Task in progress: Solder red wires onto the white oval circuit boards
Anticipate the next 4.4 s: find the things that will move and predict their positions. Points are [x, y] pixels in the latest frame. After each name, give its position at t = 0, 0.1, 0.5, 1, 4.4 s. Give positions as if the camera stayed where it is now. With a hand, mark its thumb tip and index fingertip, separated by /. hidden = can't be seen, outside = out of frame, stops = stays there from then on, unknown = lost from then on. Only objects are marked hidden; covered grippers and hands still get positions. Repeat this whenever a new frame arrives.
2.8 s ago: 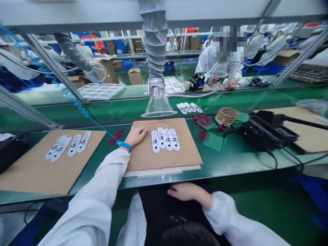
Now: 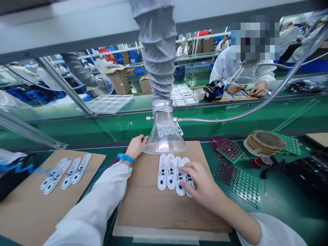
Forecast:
white oval circuit board: [208, 133] [208, 133] [208, 133] [208, 133] [149, 171]
white oval circuit board: [215, 134] [215, 134] [215, 134] [215, 134] [156, 174]
right hand: [181, 180]/[179, 171] [172, 188]/[169, 173] [191, 162]/[187, 159] [191, 160]/[189, 156] [184, 180]/[180, 170]

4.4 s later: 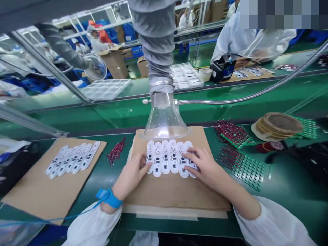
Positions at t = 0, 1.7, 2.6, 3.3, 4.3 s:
black soldering iron: hidden hidden [204, 163] [200, 164] [195, 163]
left hand: [149, 162]/[147, 158] [150, 147]/[149, 150] [152, 148]/[149, 152] [147, 150]/[146, 153] [147, 150]/[146, 154]

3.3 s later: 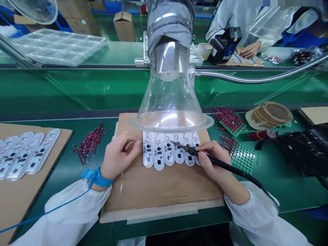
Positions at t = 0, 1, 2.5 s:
black soldering iron: [204, 156] [198, 155] [191, 161]
right hand: [196, 150]/[196, 151] [190, 151]/[191, 151] [184, 154]/[184, 156]

